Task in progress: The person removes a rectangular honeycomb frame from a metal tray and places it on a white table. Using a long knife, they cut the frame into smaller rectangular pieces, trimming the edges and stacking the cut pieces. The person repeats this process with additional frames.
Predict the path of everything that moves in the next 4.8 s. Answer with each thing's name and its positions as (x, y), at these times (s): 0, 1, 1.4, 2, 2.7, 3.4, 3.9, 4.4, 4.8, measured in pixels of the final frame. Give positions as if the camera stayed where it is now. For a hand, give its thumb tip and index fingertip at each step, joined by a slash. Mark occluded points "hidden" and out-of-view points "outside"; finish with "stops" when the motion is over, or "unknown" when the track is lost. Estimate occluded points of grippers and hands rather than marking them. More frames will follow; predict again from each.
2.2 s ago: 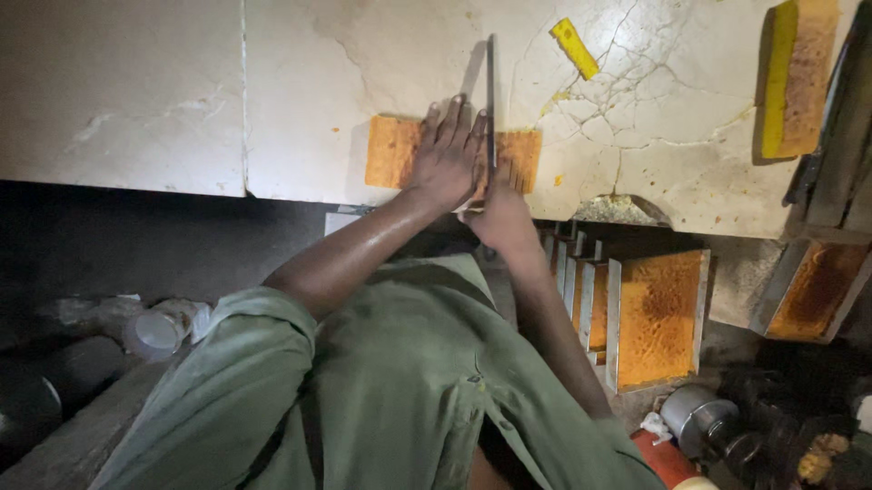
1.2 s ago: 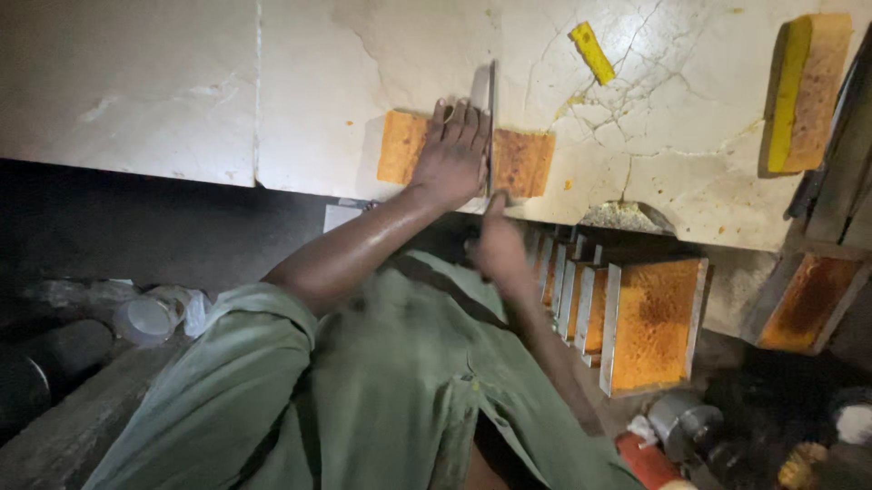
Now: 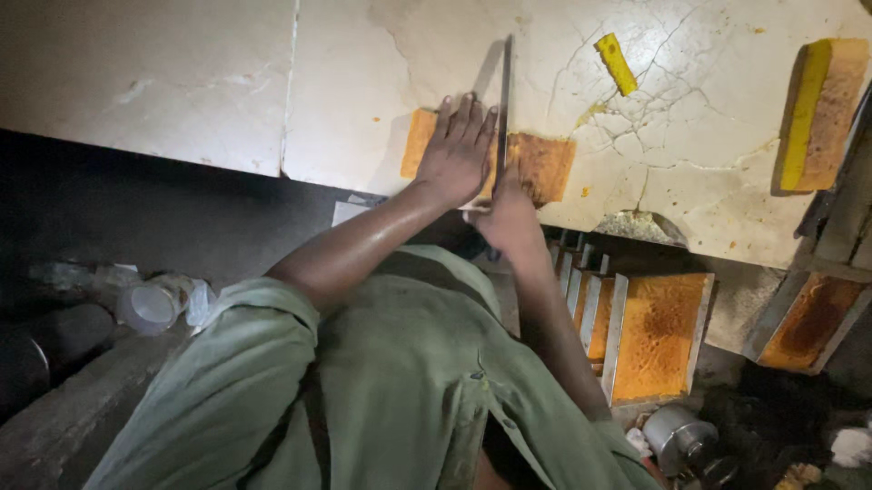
long knife: (503, 120) (482, 166) (479, 208) (470, 183) (468, 211) (457, 174) (454, 208) (451, 181) (452, 104)
left hand: (490, 155)/(491, 107) (479, 161)/(481, 111) (473, 158)/(476, 109) (465, 151)/(467, 104) (464, 159)/(466, 107) (454, 158)/(458, 108) (448, 155)/(453, 104) (440, 148)/(443, 101) (436, 143)/(442, 95)
right hand: (467, 215)/(497, 175) (456, 256)/(485, 221) (466, 264)/(478, 241) (446, 280)/(487, 222) (438, 281)/(468, 245) (451, 237)/(463, 226) (418, 291)/(455, 244) (426, 266)/(454, 217) (418, 197)/(449, 161)

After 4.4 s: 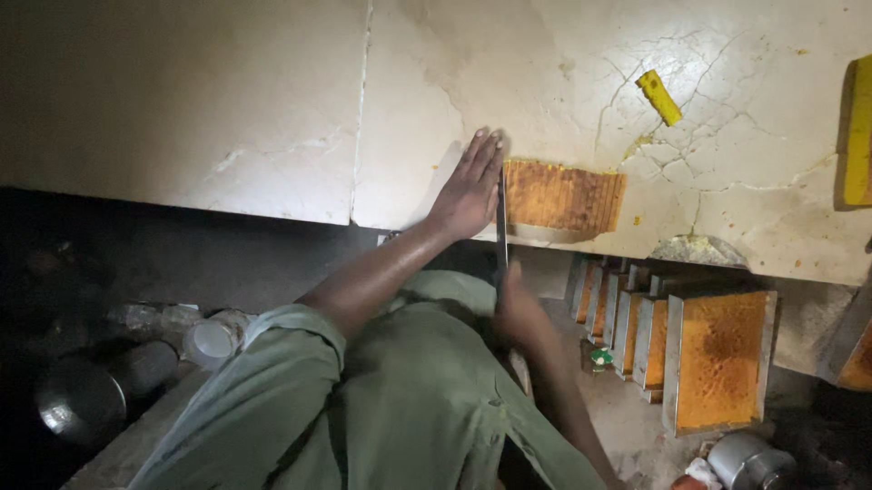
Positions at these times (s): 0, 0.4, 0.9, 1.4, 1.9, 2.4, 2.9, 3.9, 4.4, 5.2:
long knife: (503, 218) (503, 148) (496, 172) (487, 209) (488, 240) (483, 151) (470, 199) (645, 166) (480, 73) outside
orange-brown rectangular slab: (545, 195) (545, 195) (545, 195) (545, 195) (545, 195) (545, 195) (545, 195) (548, 205) (386, 116) outside
left hand: (494, 189)/(496, 146) (490, 185)/(494, 141) (487, 185)/(492, 139) (485, 188)/(488, 142) (480, 188)/(483, 145) (468, 182)/(468, 138) (465, 180)/(461, 140) (511, 192)/(530, 144) (335, 157)/(319, 101) outside
right hand: (483, 300)/(508, 252) (474, 236)/(501, 200) (473, 262)/(503, 227) (462, 306)/(500, 261) (454, 321)/(488, 269) (452, 238)/(486, 201) (450, 291)/(468, 267) (621, 227)/(637, 207) (461, 156)/(468, 135) outside

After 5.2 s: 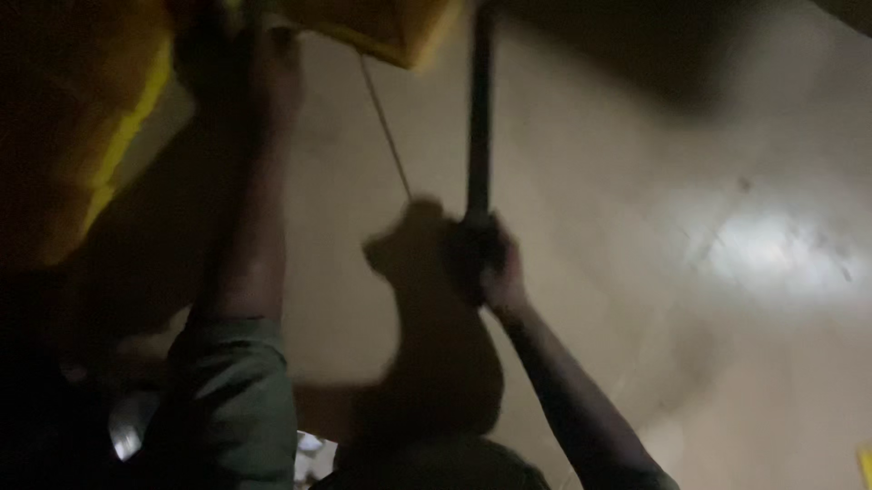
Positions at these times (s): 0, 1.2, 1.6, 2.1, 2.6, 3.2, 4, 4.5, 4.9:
long knife: (480, 136) outside outside outside outside outside outside (809, 472) outside
orange-brown rectangular slab: outside outside outside outside outside outside (776, 475) (770, 455) (769, 485)
left hand: (322, 45)/outside outside outside outside outside outside outside/(779, 467) (699, 488)/(743, 487) outside/(753, 484)
right hand: (482, 251)/(491, 213) outside outside outside outside outside outside outside outside

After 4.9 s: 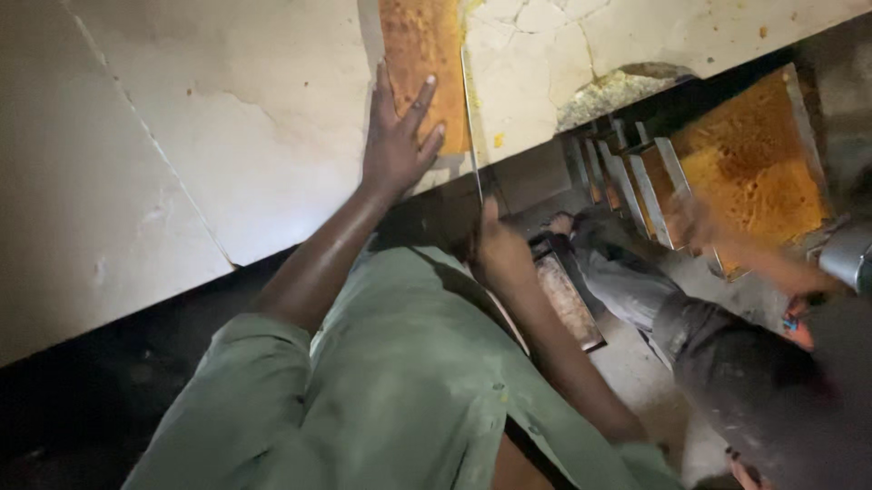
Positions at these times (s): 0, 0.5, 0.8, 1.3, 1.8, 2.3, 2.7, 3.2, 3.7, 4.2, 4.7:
long knife: (473, 143) (491, 110) (468, 153) outside (514, 67) (490, 50) (516, 130) (564, 149) (471, 28) (488, 56) (496, 99)
orange-brown rectangular slab: (426, 61) outside outside outside (417, 123) (409, 121) stops
yellow trimmed strip: hidden hidden hidden hidden hidden hidden (496, 80) outside hidden hidden hidden
left hand: (440, 130)/(429, 78) (406, 96)/(422, 60) outside outside (461, 159)/(453, 71) (497, 98)/(478, 46) (499, 102)/(476, 48) (487, 67)/(483, 16) (486, 85)/(463, 37) (486, 87)/(461, 38) (489, 96)/(461, 47)
right hand: (476, 233)/(490, 202) (508, 194)/(522, 175) (546, 164)/(533, 133) outside (557, 156)/(552, 131) (523, 140)/(529, 101) (531, 215)/(547, 178) (565, 225)/(574, 203) (503, 126)/(508, 82) (509, 165)/(510, 131) (523, 198)/(537, 144)

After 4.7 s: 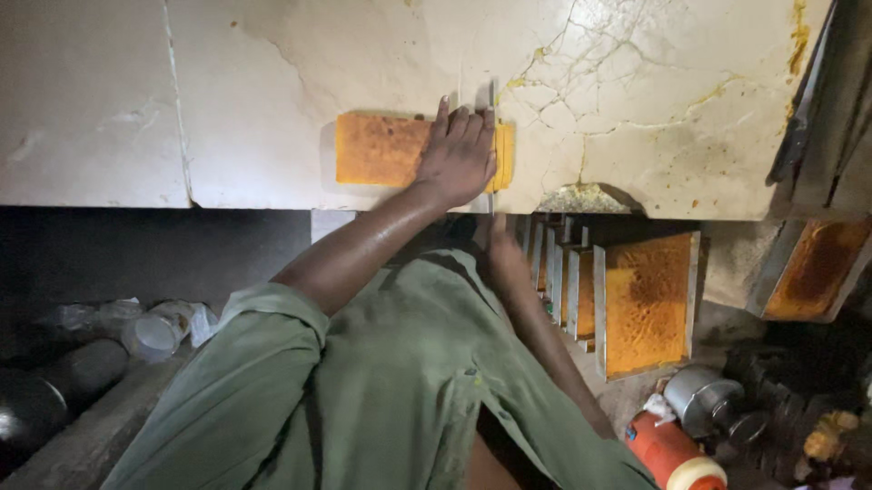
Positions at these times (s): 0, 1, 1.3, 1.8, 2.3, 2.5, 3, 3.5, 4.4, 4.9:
long knife: (492, 163) (493, 201) (486, 123) (477, 137) (471, 166) (471, 110) (469, 123) (463, 141) (458, 186) (446, 132)
left hand: (492, 160)/(486, 112) (481, 157)/(476, 107) (476, 152)/(470, 100) (472, 153)/(465, 104) (468, 154)/(461, 108) (464, 146)/(457, 100) (458, 147)/(450, 97) (457, 152)/(447, 105) (445, 152)/(435, 103) (439, 147)/(428, 98)
right hand: (481, 253)/(510, 214) (474, 293)/(499, 235) (467, 218)/(498, 171) (468, 236)/(491, 195) (455, 267)/(481, 223) (449, 210)/(474, 170) (451, 220)/(480, 175) (444, 235)/(471, 196) (449, 274)/(465, 230) (437, 239)/(463, 194)

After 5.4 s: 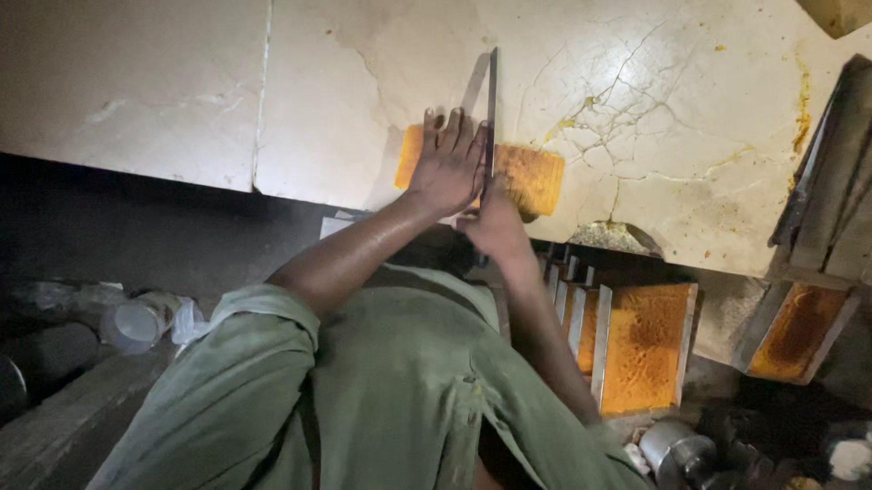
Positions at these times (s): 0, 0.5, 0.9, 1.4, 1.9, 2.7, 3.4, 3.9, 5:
long knife: (490, 133) (489, 135) (478, 186) (476, 209) (473, 214) (463, 177) (461, 156) (451, 187) (447, 214)
left hand: (484, 169)/(482, 122) (479, 171)/(477, 123) (477, 175)/(473, 129) (471, 174)/(466, 128) (465, 169)/(462, 123) (458, 170)/(455, 123) (454, 166)/(454, 120) (448, 171)/(446, 125) (435, 165)/(435, 113)
right hand: (462, 225)/(492, 181) (454, 228)/(482, 188) (463, 270)/(485, 241) (460, 303)/(483, 254) (440, 298)/(482, 242) (451, 263)/(476, 218) (437, 247)/(469, 206) (425, 287)/(461, 250) (444, 256)/(439, 273)

